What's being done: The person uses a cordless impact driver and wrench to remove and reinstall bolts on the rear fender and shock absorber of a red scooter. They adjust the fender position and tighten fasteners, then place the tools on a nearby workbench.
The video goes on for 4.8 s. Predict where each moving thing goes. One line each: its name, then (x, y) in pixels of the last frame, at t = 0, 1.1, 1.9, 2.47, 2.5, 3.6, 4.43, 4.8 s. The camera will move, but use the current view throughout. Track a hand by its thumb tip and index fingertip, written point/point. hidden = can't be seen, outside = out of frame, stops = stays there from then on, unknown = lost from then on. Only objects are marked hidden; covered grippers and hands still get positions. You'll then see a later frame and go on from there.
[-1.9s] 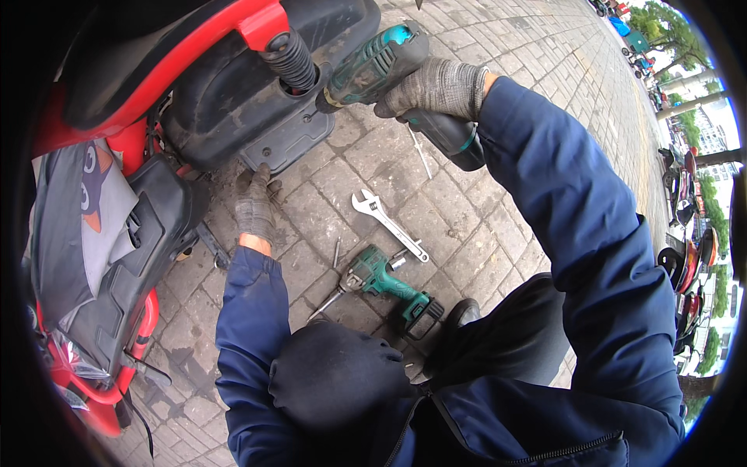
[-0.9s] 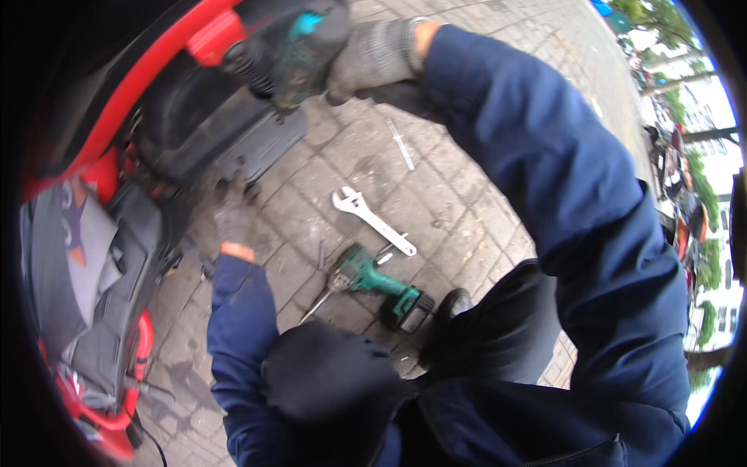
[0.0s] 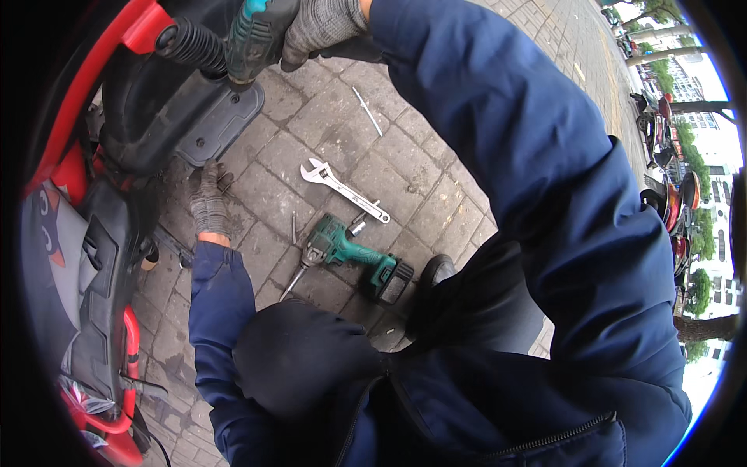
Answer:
teal and black cordless drill: (259, 33) (468, 149) (375, 142) (361, 153) (362, 154) (361, 187) (627, 190) (643, 121)
green cordless impact driver: (335, 244) (335, 244) (335, 244) (335, 244) (335, 244) (327, 214) (602, 186) (622, 111)
silver adjustable wrench: (341, 188) (341, 188) (341, 188) (326, 149) (327, 148) (366, 167) (611, 181) (631, 117)
small metal socket wrench: (361, 219) (361, 219) hidden hidden hidden (325, 261) (599, 239) (629, 150)
long screwdriver bit: (286, 292) (286, 292) hidden hidden hidden (250, 256) (494, 146) (541, 73)
left hand: (212, 164)/(210, 161) (302, 204)/(295, 196) (355, 208)/(354, 201) (360, 212)/(357, 207) (356, 216)/(353, 211) (336, 249)/(333, 246) (602, 222)/(595, 214) (635, 136)/(622, 132)
right hand: (286, 69)/(275, 59) (483, 173)/(474, 161) (371, 159)/(364, 150) (374, 170)/(362, 164) (375, 165)/(363, 159) (352, 206)/(344, 202) (641, 201)/(616, 196) (656, 128)/(637, 127)

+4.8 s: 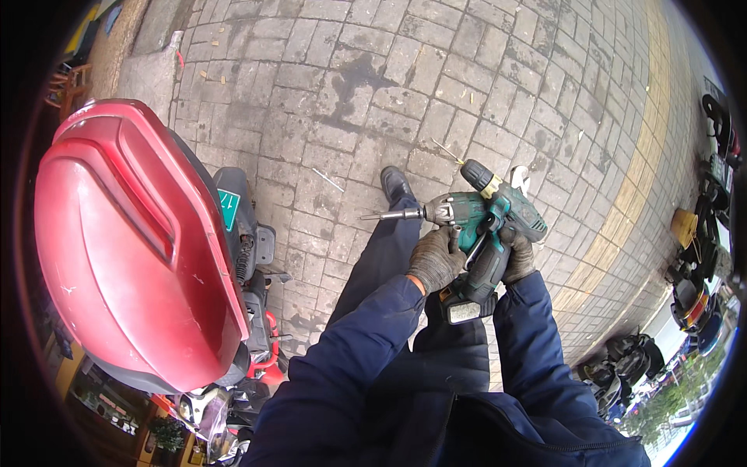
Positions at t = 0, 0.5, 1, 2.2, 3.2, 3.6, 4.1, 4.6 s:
teal and black cordless drill: (511, 208) outside outside (121, 205) (197, 247) (193, 244) (192, 243) (179, 243)
green cordless impact driver: (465, 214) (433, 22) outside (157, 187) (222, 217) (221, 216) (220, 210) (220, 210)
silver adjustable wrench: (519, 180) outside outside (141, 196) (219, 246) (216, 245) (205, 244) (205, 244)
small metal socket wrench: (476, 248) (461, 48) outside (156, 167) (226, 202) (229, 202) (229, 191) (223, 175)
long screwdriver bit: (371, 217) (330, 66) outside (178, 209) (235, 201) stops
left hand: (460, 253)/(452, 245) (444, 59)/(434, 60) outside (157, 174)/(168, 177) (221, 203)/(226, 203) (223, 202)/(229, 202) (223, 191)/(233, 185) (241, 190)/(247, 184)
right hand: (507, 235)/(497, 219) outside/(464, 10) outside (136, 187)/(145, 185) (205, 231)/(210, 229) (199, 230)/(204, 227) (193, 230)/(194, 231) (213, 231)/(218, 232)

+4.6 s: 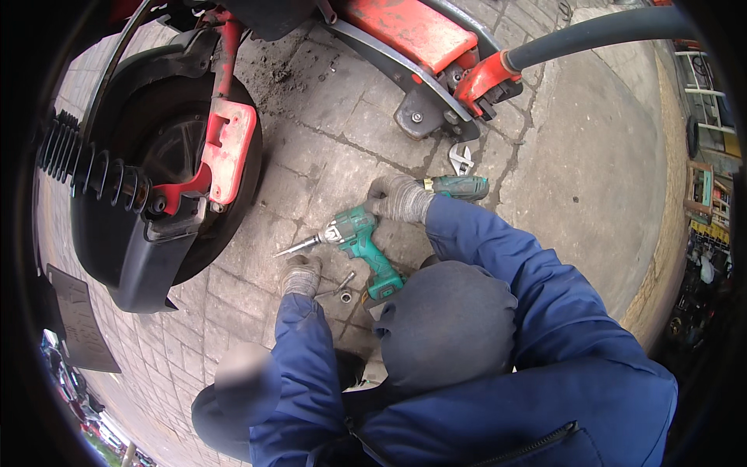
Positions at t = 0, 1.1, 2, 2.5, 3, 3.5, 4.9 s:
small silver screw: hidden (307, 162) (320, 217) (316, 220) (315, 225) (315, 224) (321, 232)
left hand: (315, 259)/(308, 264) (298, 201)/(293, 190) (314, 226)/(312, 217) (312, 230)/(309, 222) (311, 234)/(309, 229) (314, 235)/(310, 225) (317, 244)/(314, 238)
right hand: (366, 204)/(369, 195) (312, 164)/(307, 164) (327, 216)/(325, 206) (326, 223)/(322, 210) (321, 230)/(321, 226) (323, 232)/(321, 223) (327, 239)/(322, 221)

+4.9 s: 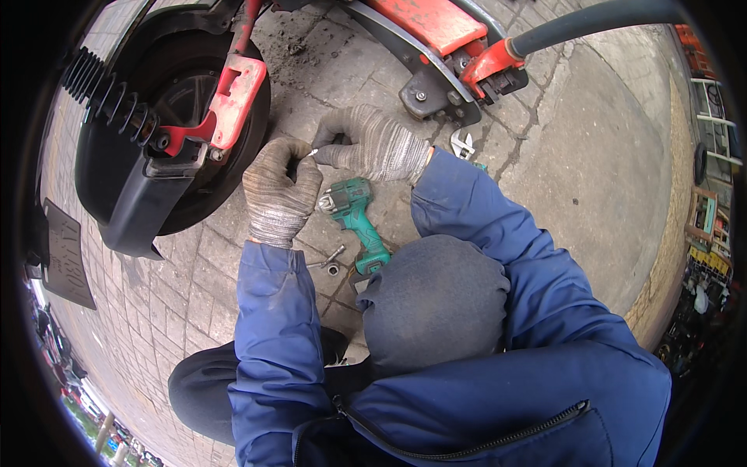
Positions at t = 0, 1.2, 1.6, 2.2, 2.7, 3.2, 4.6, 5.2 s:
right hand: (317, 160)/(316, 146) (318, 162)/(317, 151) (317, 162)/(316, 153) (317, 165)/(319, 161) (318, 164)/(321, 158) (315, 162)/(316, 160) (322, 161)/(323, 161) (325, 163)/(322, 157)

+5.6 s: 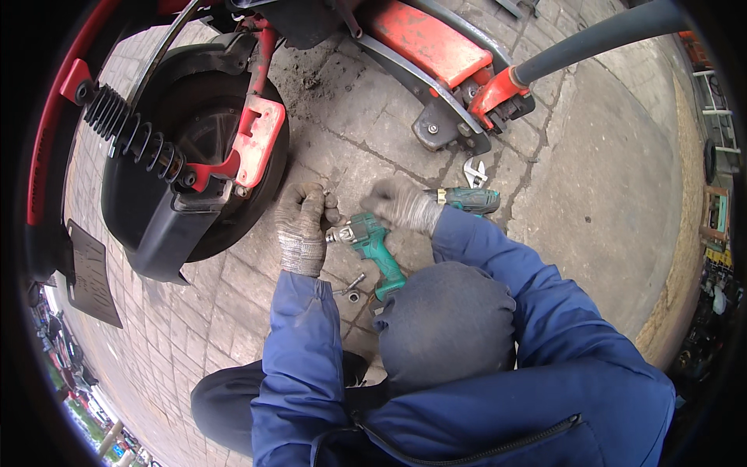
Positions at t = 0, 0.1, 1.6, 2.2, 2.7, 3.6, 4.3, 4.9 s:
green cordless impact driver: (368, 235) (368, 235) (444, 168) (368, 102) (368, 93) (371, 90) (363, 91) (361, 92)
long screwdriver bit: hidden hidden (288, 154) (273, 70) (257, 62) stops
small silver screw: (326, 193) (317, 190) (264, 150) (249, 69) stops
left hand: (319, 190)/(320, 191) (310, 190)/(311, 190) (243, 147)/(256, 141) (265, 85)/(269, 80) (273, 88)/(269, 78) (261, 76)/(269, 72) (263, 81)/(270, 78) (262, 86)/(266, 81)
right hand: (364, 216)/(371, 212) (381, 244)/(391, 234) (416, 220)/(406, 191) (344, 147)/(347, 132) (338, 138)/(337, 134) (342, 134)/(341, 127) (342, 135)/(340, 109) (339, 129)/(331, 102)

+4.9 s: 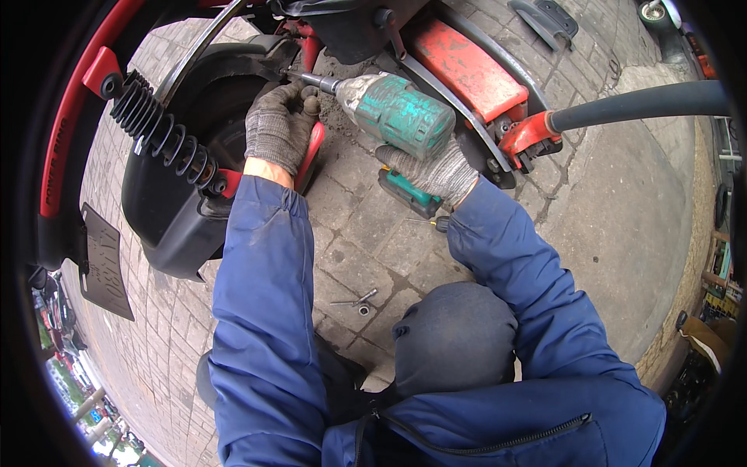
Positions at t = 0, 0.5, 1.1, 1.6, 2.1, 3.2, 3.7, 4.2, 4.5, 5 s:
green cordless impact driver: (399, 116) (398, 113) (392, 117) (388, 126) (394, 122) (432, 171) (424, 242) (415, 246) stops
long screwdriver bit: (296, 75) (294, 75) (299, 77) hidden hidden (304, 80) (304, 80) (304, 80) (301, 82) (401, 218)
left hand: (300, 95)/(305, 90) (302, 95)/(305, 86) (292, 77)/(298, 79) (300, 75)/(303, 78) (304, 75)/(306, 78) (342, 92)/(340, 97) (309, 87)/(284, 76) (278, 74)/(264, 90) (281, 75)/(266, 93) (280, 97)/(266, 95)
right hand: (374, 151)/(368, 121) (374, 150)/(372, 116) (402, 115)/(380, 105) (404, 121)/(379, 115) (371, 155)/(372, 128) (391, 200)/(387, 179) (408, 262)/(398, 254) (321, 110)/(339, 115) (312, 96)/(327, 95) (385, 160)/(394, 149)

